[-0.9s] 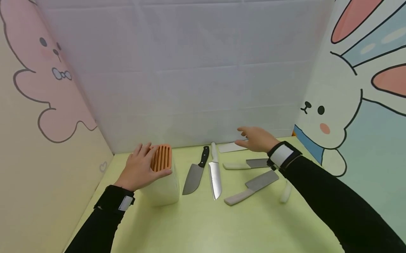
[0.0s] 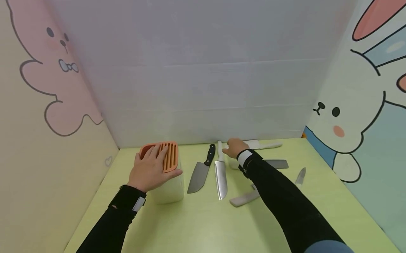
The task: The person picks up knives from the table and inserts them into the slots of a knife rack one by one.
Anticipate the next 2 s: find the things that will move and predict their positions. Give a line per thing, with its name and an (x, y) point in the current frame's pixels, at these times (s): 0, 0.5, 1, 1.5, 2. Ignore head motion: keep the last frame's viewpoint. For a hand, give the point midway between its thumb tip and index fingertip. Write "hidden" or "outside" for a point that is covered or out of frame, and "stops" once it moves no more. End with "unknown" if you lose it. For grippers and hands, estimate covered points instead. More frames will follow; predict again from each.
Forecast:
right hand: (225, 148) (221, 154) (220, 157) stops

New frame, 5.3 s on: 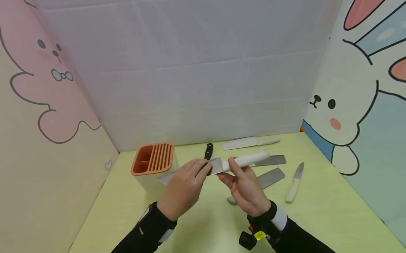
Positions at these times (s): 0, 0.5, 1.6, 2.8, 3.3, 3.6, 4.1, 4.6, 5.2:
white-handled santoku knife: (216, 166) (213, 168) (126, 128) (114, 135) (128, 136) (139, 137) (143, 140) (146, 144) (151, 146)
left hand: (208, 172) (204, 171) (130, 135) (118, 137) (131, 137) (140, 140) (144, 144) (144, 143) (150, 147)
right hand: (229, 160) (225, 162) (220, 210) (226, 217) stops

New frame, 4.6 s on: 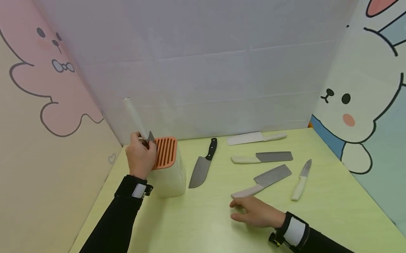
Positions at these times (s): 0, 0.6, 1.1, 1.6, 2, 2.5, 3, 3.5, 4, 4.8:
white-handled santoku knife: (148, 138) (154, 140) (156, 141) stops
left hand: (147, 137) (153, 142) (154, 141) (156, 141) (155, 142) (154, 141) (147, 147) (164, 165) stops
right hand: (229, 211) (229, 211) (230, 211) (230, 212) (230, 211) (230, 210) (230, 210) (229, 213) (228, 216) (233, 194)

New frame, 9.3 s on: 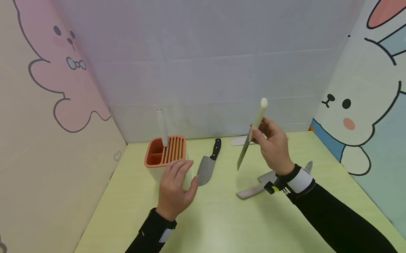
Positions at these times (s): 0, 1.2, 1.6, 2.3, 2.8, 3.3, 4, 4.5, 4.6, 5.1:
cream-handled narrow cleaver: (249, 137) (224, 163) (204, 149) (148, 134) (146, 134) (150, 133) (156, 136) (158, 139) (158, 140) (165, 144)
left hand: (194, 170) (215, 180) (199, 168) (156, 147) (152, 143) (155, 142) (160, 147) (159, 146) (160, 146) (165, 146)
right hand: (251, 125) (234, 144) (245, 149) (238, 171) (221, 218) unknown

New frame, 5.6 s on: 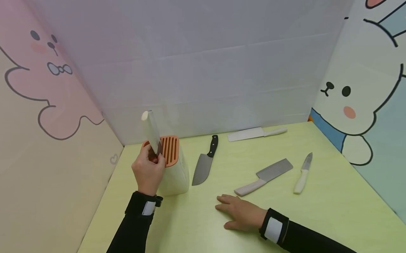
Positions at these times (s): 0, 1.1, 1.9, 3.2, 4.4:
left hand: (157, 149) (160, 150) (158, 149) (171, 170) (173, 167)

